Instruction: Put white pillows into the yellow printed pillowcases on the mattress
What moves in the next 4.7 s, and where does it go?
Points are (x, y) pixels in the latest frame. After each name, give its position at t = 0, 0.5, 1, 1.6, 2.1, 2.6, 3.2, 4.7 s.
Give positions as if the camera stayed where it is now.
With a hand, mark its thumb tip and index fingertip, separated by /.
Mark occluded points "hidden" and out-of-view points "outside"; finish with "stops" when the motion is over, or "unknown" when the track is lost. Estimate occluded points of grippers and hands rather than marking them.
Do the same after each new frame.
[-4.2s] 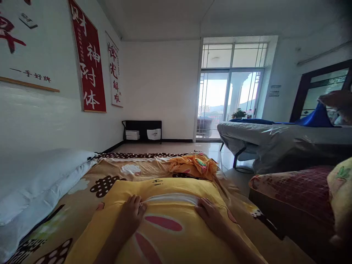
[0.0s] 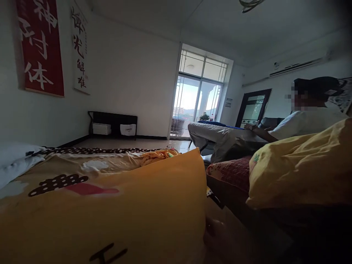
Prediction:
yellow bunny-print pillow: (127, 216) (109, 227) (94, 216) (86, 210) (87, 209) (85, 209) (85, 210) (88, 209)
right hand: (201, 227)/(197, 229) (190, 221)/(190, 222) (164, 203)/(165, 209) (147, 205)/(145, 203) (150, 198)/(148, 205) (149, 199)/(149, 208) (148, 200)/(146, 203) (144, 200)/(141, 202)

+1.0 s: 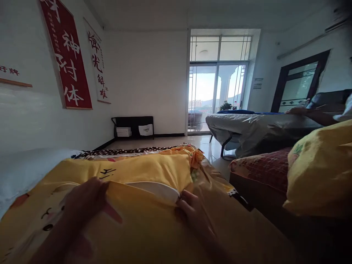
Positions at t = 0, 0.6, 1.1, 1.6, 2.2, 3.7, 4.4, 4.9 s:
yellow bunny-print pillow: (113, 209) (109, 203) stops
left hand: (105, 184)/(102, 192) (108, 202)/(102, 216) (152, 188)/(151, 192) (159, 196)/(159, 196) (160, 194)/(160, 193) (155, 197)/(157, 193) (155, 194)/(159, 189) (148, 200)/(151, 197)
right hand: (175, 202)/(178, 208) (162, 203)/(160, 201) (164, 196)/(162, 203) (164, 197)/(164, 205) (163, 198)/(161, 200) (159, 197)/(157, 199) (163, 194)/(161, 198) (163, 195)/(161, 199)

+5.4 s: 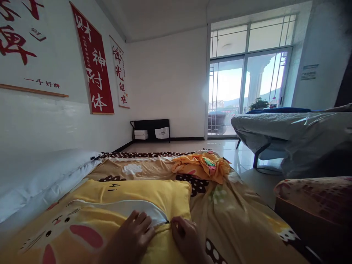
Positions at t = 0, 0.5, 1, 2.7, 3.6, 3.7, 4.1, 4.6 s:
yellow bunny-print pillow: (110, 220) (112, 220) (112, 223) (109, 228) (110, 227) (111, 227) (111, 225) (111, 231)
left hand: (151, 235)/(151, 235) (115, 236)/(120, 239) (142, 244)/(149, 240) (166, 224)/(165, 220) (165, 213)/(167, 217) (163, 211)/(165, 214) (148, 206)/(148, 213) (120, 198)/(119, 206)
right hand: (173, 221)/(171, 226) (171, 223)/(170, 227) (172, 225)/(168, 226) (172, 232)/(165, 236) (176, 216)/(170, 219) (176, 215)/(170, 218) (174, 217)/(169, 221) (175, 222)/(170, 221)

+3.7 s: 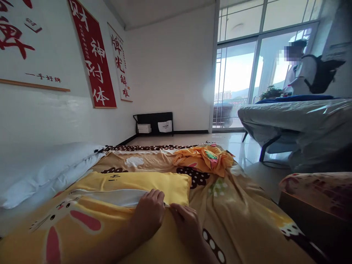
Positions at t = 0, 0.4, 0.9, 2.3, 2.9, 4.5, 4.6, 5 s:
yellow bunny-print pillow: (107, 215) (107, 214) (108, 219) (110, 233) (112, 232) (113, 236) (113, 237) (118, 235)
left hand: (159, 202)/(162, 205) (144, 197)/(144, 203) (116, 188)/(116, 196) (79, 260)/(93, 253) outside/(69, 256) unknown
right hand: (172, 206)/(167, 209) (170, 208)/(166, 211) (171, 213)/(167, 212) outside outside outside outside outside

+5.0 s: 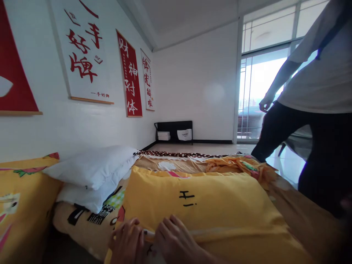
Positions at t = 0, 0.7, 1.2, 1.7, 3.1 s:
left hand: (138, 235)/(140, 231) (128, 234)/(129, 228) (134, 229)/(137, 225) (152, 231)/(149, 228) (150, 213)/(147, 216)
right hand: (153, 237)/(159, 241) (149, 252)/(159, 245) (199, 229)/(198, 235) (204, 234)/(203, 239) (223, 211)/(230, 222)

